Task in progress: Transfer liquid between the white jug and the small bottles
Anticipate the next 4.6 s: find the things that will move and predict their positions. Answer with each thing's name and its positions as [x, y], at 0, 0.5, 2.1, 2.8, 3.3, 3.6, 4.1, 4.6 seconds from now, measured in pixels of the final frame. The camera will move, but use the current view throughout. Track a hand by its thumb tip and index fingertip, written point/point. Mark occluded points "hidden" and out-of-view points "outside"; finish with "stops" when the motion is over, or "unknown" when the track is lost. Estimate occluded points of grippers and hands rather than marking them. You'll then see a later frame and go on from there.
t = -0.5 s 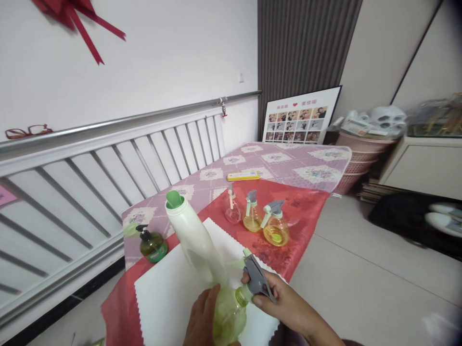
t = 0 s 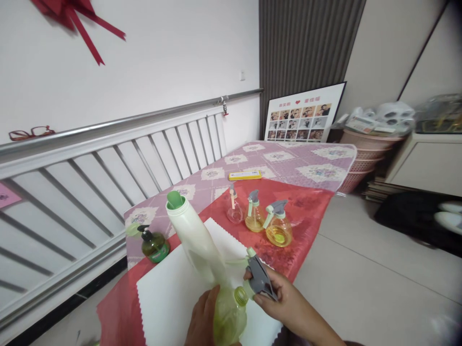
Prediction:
small yellow-green translucent bottle: [230, 315] [230, 316] [212, 334] [212, 324] [209, 327] [207, 329] [205, 332] [195, 333]
gray trigger spray head with tube: [258, 276] [252, 285] [221, 313] hidden hidden hidden [201, 314] [203, 312]
left hand: [229, 344]/[216, 288] outside/[218, 288] outside/[212, 301] [211, 337]/[216, 303] unknown
right hand: [254, 295]/[244, 275] [254, 304]/[242, 294] [212, 339]/[203, 318] unknown

